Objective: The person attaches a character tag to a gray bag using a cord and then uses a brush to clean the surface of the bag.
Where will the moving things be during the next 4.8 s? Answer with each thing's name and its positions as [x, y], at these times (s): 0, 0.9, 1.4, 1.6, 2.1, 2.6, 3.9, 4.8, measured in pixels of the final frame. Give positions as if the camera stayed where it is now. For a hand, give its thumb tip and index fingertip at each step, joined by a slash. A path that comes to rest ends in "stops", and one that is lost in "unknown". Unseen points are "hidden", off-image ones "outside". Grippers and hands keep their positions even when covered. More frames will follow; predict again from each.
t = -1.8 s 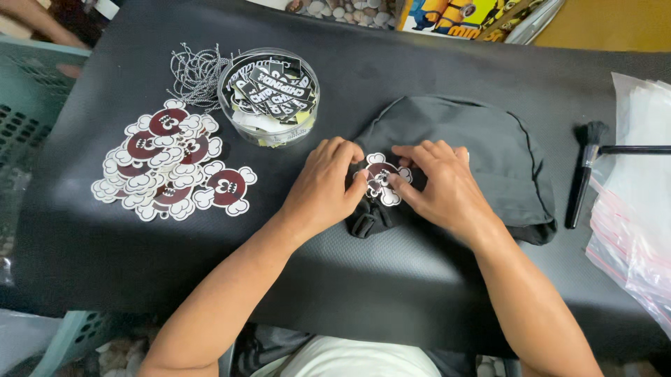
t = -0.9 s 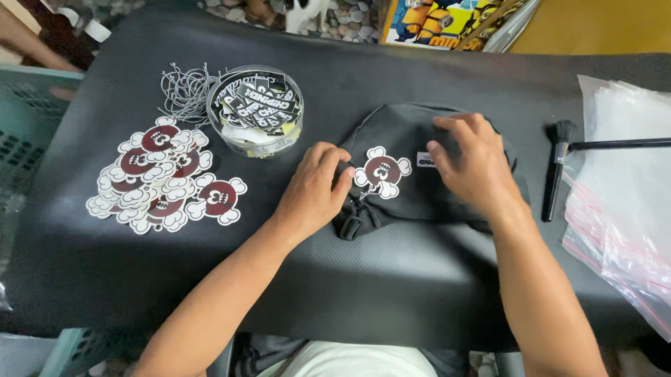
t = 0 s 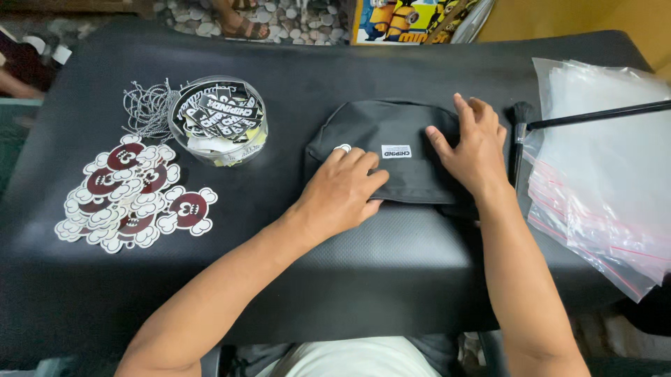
black makeup brush: [518, 149] [518, 149] [518, 149] [518, 149] [518, 149] [513, 143] [408, 132] [524, 165]
left hand: [377, 201]/[381, 179] [374, 190]/[382, 183] [364, 207]/[365, 200] [391, 175]/[401, 142] [390, 160]/[389, 132] [340, 121]/[327, 122] [332, 126]/[331, 127] [335, 125]/[328, 128]
right hand: [430, 130]/[458, 99] [378, 196]/[388, 178] [431, 221]/[449, 185] [440, 172]/[449, 142] [406, 157]/[414, 131] [514, 168]/[523, 156] [422, 124]/[417, 126] [546, 156]/[546, 163]

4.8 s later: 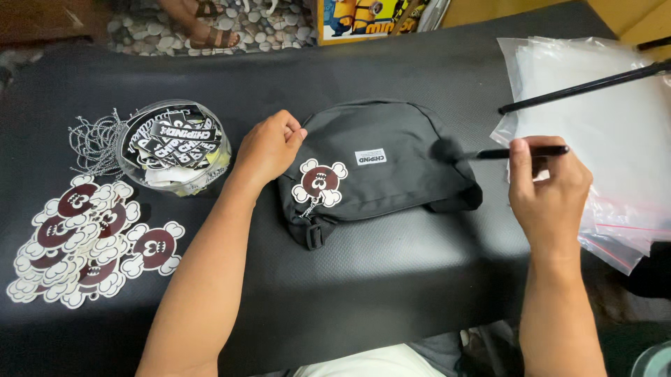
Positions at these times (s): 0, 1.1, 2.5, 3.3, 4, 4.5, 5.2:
dark gray zippered bag: [377, 160] [379, 162] [440, 103] [357, 169] stops
black makeup brush: [499, 154] [478, 124] [605, 17] [414, 127] [366, 127] [366, 158] [441, 158]
left hand: [302, 133]/[296, 137] [305, 135]/[297, 132] [365, 151]/[336, 156] [316, 154]/[313, 151] [312, 153]/[321, 154] [311, 152]/[322, 155] [308, 159]/[311, 168]
right hand: [520, 142]/[521, 150] [486, 141]/[476, 128] [655, 69]/[615, 34] [454, 116]/[446, 112] [389, 122]/[383, 111] [392, 138]/[380, 139] [480, 141]/[468, 148]

